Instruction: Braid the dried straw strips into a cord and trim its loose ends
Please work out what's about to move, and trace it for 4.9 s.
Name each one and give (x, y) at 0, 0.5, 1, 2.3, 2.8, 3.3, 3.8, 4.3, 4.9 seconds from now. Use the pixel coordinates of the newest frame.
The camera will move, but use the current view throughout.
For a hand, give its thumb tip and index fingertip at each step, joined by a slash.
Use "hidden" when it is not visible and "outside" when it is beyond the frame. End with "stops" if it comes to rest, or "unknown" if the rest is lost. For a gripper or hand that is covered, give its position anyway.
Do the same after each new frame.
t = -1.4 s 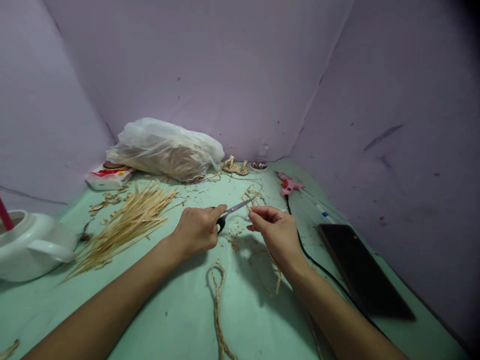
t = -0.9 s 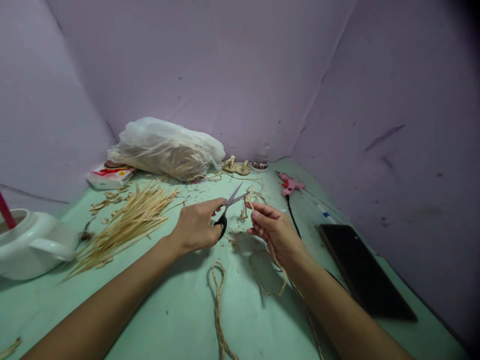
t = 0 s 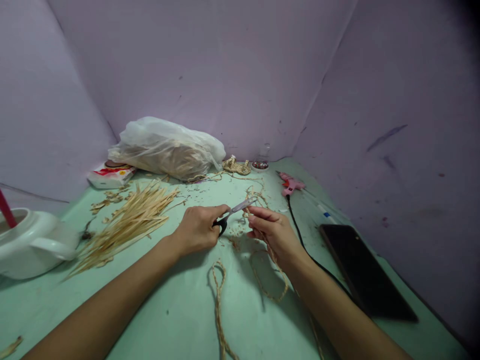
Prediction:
black-handled scissors: (229, 213) (217, 206) (234, 210) (229, 218) (230, 220) (223, 206) (219, 202) (230, 217) (230, 217)
braided straw cord: (283, 278) (278, 278) (267, 281) (287, 276) (287, 277) (287, 277) (286, 287) stops
left hand: (216, 226)/(231, 218) (229, 212)/(225, 200) (244, 228)/(236, 209) (221, 230)/(232, 211) (218, 231)/(233, 213) (217, 222)/(228, 215) (222, 216)/(224, 202) (221, 230)/(232, 208) (219, 231)/(234, 215)
right hand: (246, 217)/(245, 209) (233, 230)/(231, 225) (241, 218)/(237, 214) (247, 217)/(249, 214) (246, 219)/(247, 219) (248, 217)/(251, 213) (246, 225)/(246, 219) (248, 212)/(247, 212) (246, 214)/(244, 215)

